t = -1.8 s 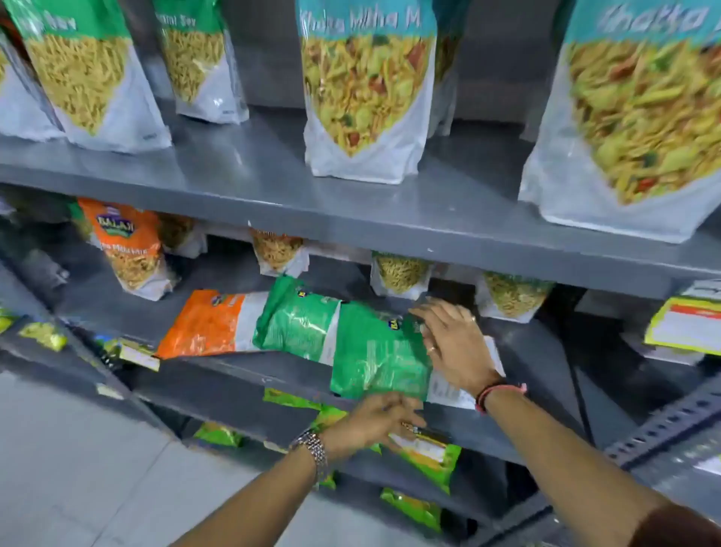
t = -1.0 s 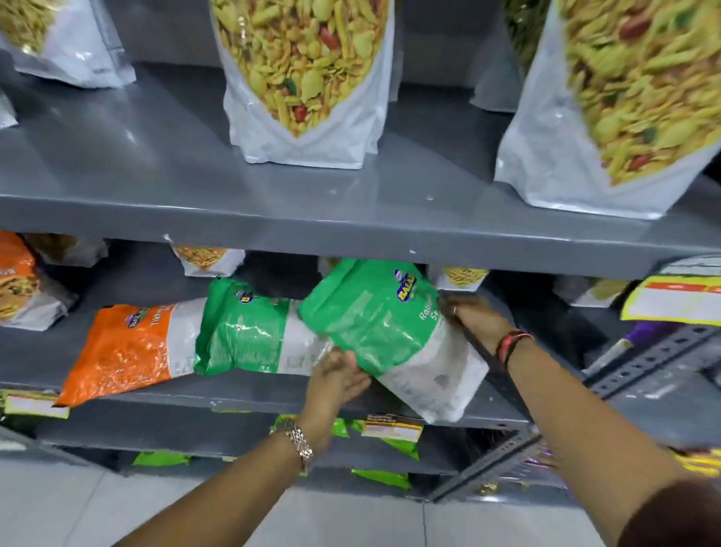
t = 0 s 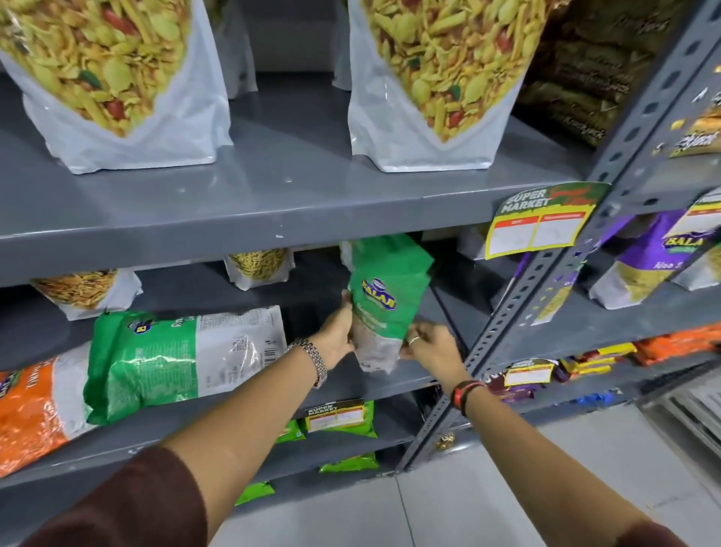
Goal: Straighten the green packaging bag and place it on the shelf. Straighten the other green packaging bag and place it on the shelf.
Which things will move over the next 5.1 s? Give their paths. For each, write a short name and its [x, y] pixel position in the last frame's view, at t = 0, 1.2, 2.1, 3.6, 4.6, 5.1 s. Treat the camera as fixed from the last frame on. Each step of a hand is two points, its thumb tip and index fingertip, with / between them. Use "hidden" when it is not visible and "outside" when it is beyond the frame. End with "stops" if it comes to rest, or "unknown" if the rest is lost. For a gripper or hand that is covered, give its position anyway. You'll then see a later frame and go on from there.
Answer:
green Balaji snack bag: [384, 302] [392, 285] [414, 286] stops
green Balaji snack bag: [182, 361] [182, 361] [199, 354] [270, 321] [261, 308] [260, 302]
left hand: [351, 289]/[377, 306] [391, 328]/[386, 316] [215, 374]/[220, 382] [231, 326]/[236, 339] [284, 375]/[235, 334] [245, 347]/[237, 326]
right hand: [407, 333]/[400, 344] [446, 281]/[430, 282] [246, 303]/[253, 308] [305, 327]/[299, 351] [295, 280]/[273, 300] [306, 348]/[292, 355]

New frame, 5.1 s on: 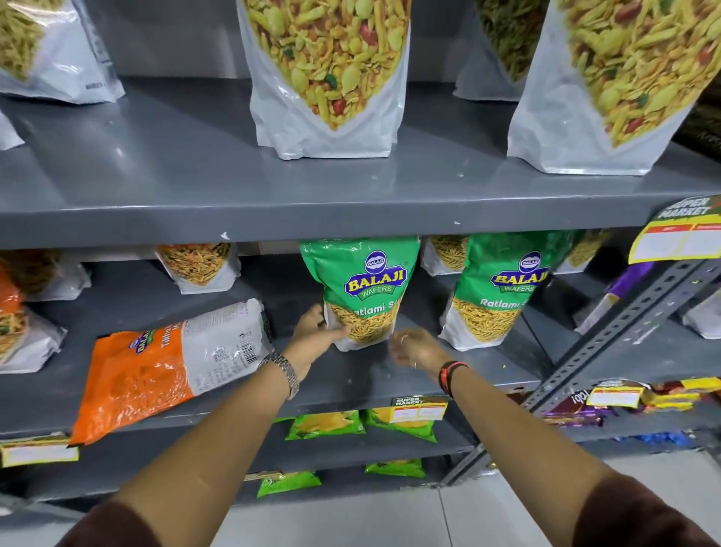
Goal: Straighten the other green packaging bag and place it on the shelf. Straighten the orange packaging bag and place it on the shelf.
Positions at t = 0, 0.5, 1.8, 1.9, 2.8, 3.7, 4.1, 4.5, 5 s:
green Balaji snack bag: [363, 291] [380, 292] stops
orange Balaji snack bag: [171, 367] [187, 362] [174, 302] [178, 302] [177, 316] [186, 300] stops
orange Balaji snack bag: [22, 325] [22, 325] [22, 325] [22, 325] [22, 325] [22, 325] [22, 325] outside outside
left hand: [352, 330]/[340, 311] [202, 394]/[210, 393] [82, 282]/[84, 294] [94, 289]/[113, 297] [118, 326]/[149, 340] [132, 319]/[159, 332] [0, 378]/[1, 378] outside outside
right hand: [398, 340]/[385, 344] [260, 325]/[244, 319] [227, 297]/[223, 293] [229, 300]/[218, 292] [224, 302]/[228, 302] [260, 323]/[254, 326] [142, 359]/[138, 358] outside/[51, 318] outside/[29, 329]

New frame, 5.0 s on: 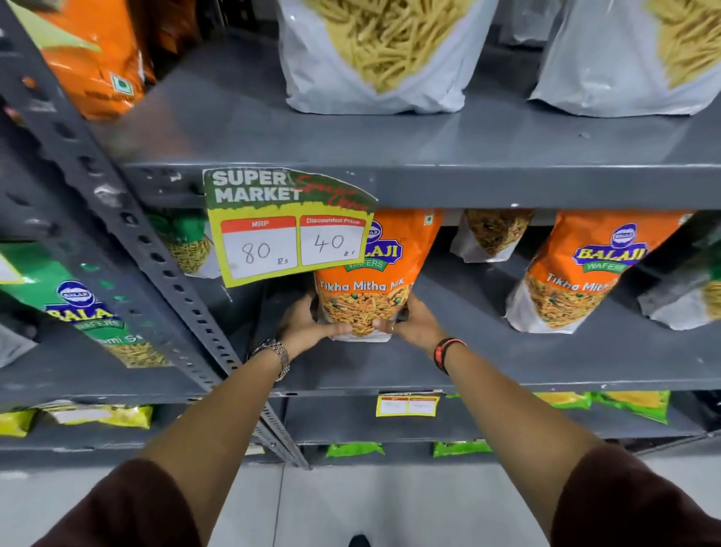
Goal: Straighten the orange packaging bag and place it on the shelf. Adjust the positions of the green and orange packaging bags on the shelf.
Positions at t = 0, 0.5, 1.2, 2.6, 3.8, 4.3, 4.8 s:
green Balaji snack bag: [689, 282] [689, 282] [689, 282] [689, 282] outside outside outside
orange Balaji snack bag: [588, 271] [588, 271] [592, 267] [567, 270] stops
orange Balaji snack bag: [370, 274] [353, 278] stops
left hand: [353, 327]/[327, 295] [343, 346]/[329, 338] [571, 324]/[523, 290] [635, 359]/[604, 343] outside/[718, 259] [713, 261]/[706, 254] outside
right hand: [368, 319]/[383, 291] [477, 341]/[480, 329] [589, 322]/[593, 278] outside outside outside outside

